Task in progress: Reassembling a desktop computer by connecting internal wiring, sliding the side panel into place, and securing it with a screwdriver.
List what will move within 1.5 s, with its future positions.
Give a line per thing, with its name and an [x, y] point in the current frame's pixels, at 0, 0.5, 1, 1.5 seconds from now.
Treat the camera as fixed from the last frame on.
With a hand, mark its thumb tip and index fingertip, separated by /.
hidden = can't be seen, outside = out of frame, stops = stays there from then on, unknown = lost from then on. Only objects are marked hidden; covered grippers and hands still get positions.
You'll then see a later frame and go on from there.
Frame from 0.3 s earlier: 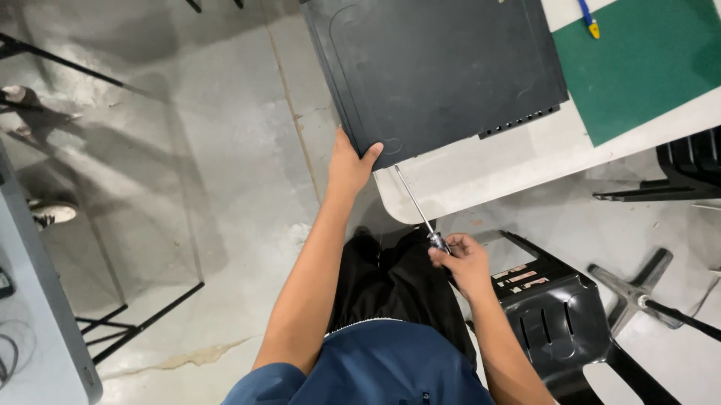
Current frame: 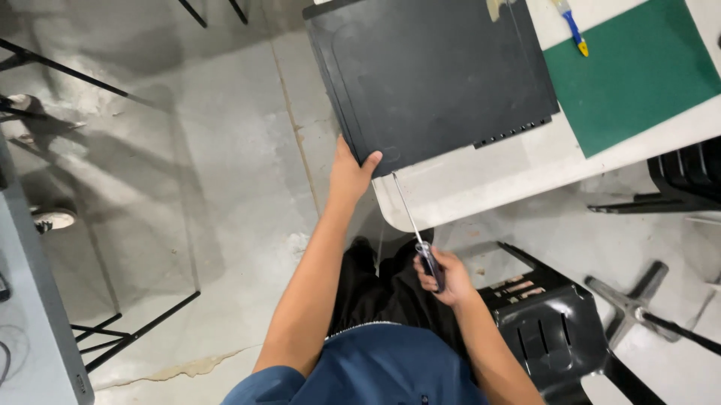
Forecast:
black-handled screwdriver: [418, 234] [440, 225] [615, 119] [616, 75]
left hand: [379, 149]/[342, 136] [386, 146]/[347, 133] [395, 143]/[342, 139] [373, 122]/[347, 121]
right hand: [432, 245]/[417, 259] [455, 231]/[443, 250] [605, 142]/[614, 141] [573, 75]/[574, 67]

